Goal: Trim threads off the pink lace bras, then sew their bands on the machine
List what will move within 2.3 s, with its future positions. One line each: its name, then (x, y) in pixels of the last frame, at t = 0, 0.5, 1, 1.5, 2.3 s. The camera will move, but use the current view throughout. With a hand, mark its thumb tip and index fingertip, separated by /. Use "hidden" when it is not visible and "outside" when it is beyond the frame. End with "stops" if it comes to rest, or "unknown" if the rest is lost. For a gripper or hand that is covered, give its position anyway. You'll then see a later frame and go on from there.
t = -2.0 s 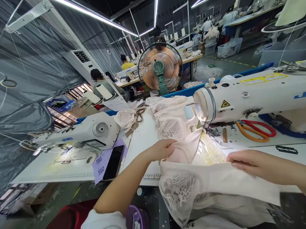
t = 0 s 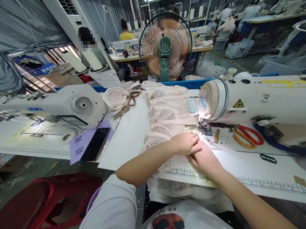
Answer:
pink lace bra: (162, 140) (165, 138) (167, 135) (167, 134) (169, 130)
left hand: (201, 148)/(199, 141) (202, 142)/(197, 136) (201, 141)/(197, 134) (202, 141)/(197, 134) (200, 144)/(197, 142)
right hand: (188, 153)/(185, 146) (202, 162)/(200, 152) (202, 162)/(200, 153) (202, 161)/(200, 152) (203, 159)/(201, 151)

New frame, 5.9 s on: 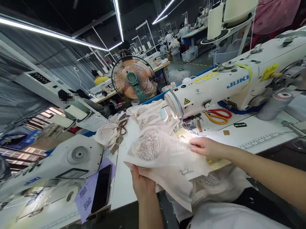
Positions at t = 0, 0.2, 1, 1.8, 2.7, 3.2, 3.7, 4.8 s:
pink lace bra: (160, 155) (160, 148) (156, 144) stops
left hand: (135, 162)/(134, 152) (136, 165)/(130, 155) (192, 142)/(186, 135) (190, 136)/(186, 132) (189, 138)/(187, 134) (189, 140)/(186, 132) (190, 139)/(186, 132) (188, 145)/(190, 141)
right hand: (190, 149)/(193, 153) (182, 139)/(181, 137) (197, 151)/(192, 146) (200, 154)/(195, 148) stops

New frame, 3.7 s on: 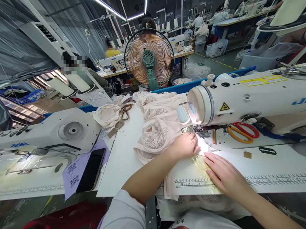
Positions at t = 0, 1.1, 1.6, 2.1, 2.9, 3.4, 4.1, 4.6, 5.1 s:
pink lace bra: (159, 140) (160, 140) (161, 139) (160, 139) (160, 136) (163, 142) (172, 156) (170, 147) (158, 138)
left hand: (200, 148)/(197, 138) (196, 154)/(199, 149) (192, 153)/(195, 148) (188, 146)/(192, 143) (186, 141)/(190, 136) (191, 155)/(192, 153) (157, 138)/(157, 133) (152, 131)/(150, 131) (188, 125)/(185, 128)
right hand: (208, 170)/(202, 160) (208, 169)/(202, 158) (210, 169)/(203, 159) (210, 169)/(203, 160) (214, 169)/(206, 163) (246, 174)/(237, 167) (212, 196)/(200, 199) (205, 152)/(209, 162) (191, 146)/(191, 143)

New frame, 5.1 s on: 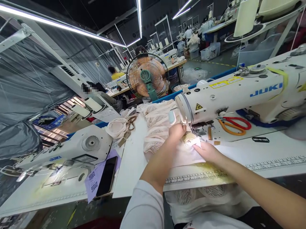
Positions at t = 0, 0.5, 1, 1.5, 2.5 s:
pink lace bra: (160, 141) (161, 142) (162, 144) (165, 145) (166, 146)
left hand: (185, 126)/(183, 129) (190, 154)/(194, 148) (191, 149)/(191, 149) (199, 146)/(196, 139) (200, 147)/(196, 138)
right hand: (190, 145)/(190, 142) (193, 146)/(194, 147) (199, 163)/(194, 158) (209, 158)/(202, 149) (213, 159)/(206, 153)

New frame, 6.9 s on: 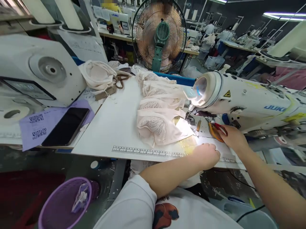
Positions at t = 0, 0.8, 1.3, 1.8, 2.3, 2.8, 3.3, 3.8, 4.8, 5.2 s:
pink lace bra: (160, 126) (152, 120) (149, 121) (150, 121) (150, 121) (150, 120) (149, 119) stops
left hand: (210, 160)/(213, 159) (188, 133)/(185, 128) (188, 135)/(186, 125) (187, 134)/(186, 124) (187, 134)/(186, 124) (187, 133)/(186, 123) (189, 130)/(186, 126) (189, 129)/(186, 131) (187, 128)/(186, 128) (187, 126)/(184, 126)
right hand: (218, 130)/(216, 129) (197, 141)/(192, 139) (189, 140)/(187, 135) (189, 141)/(186, 136) (192, 140)/(187, 136) stops

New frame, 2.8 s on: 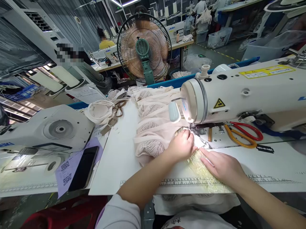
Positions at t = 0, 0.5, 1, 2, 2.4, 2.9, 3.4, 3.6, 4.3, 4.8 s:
pink lace bra: (154, 140) (153, 139) (153, 140) (152, 138) (152, 137) (155, 136) (160, 134) stops
thin metal pick tool: hidden hidden hidden hidden hidden (208, 145) (200, 138) (201, 139) (203, 142) (215, 149)
left hand: (197, 148)/(193, 135) (197, 145)/(194, 139) (197, 145)/(195, 145) (195, 143)/(195, 141) (194, 140)/(193, 139) (194, 141)/(193, 141) (191, 142)/(192, 145) stops
right hand: (204, 158)/(200, 151) (205, 157)/(200, 150) (205, 157)/(201, 152) (205, 158)/(201, 153) (205, 157)/(201, 152) (205, 147)/(208, 146) (199, 140)/(202, 141) (201, 142)/(204, 145) (204, 144)/(207, 148) (219, 147)/(224, 152)

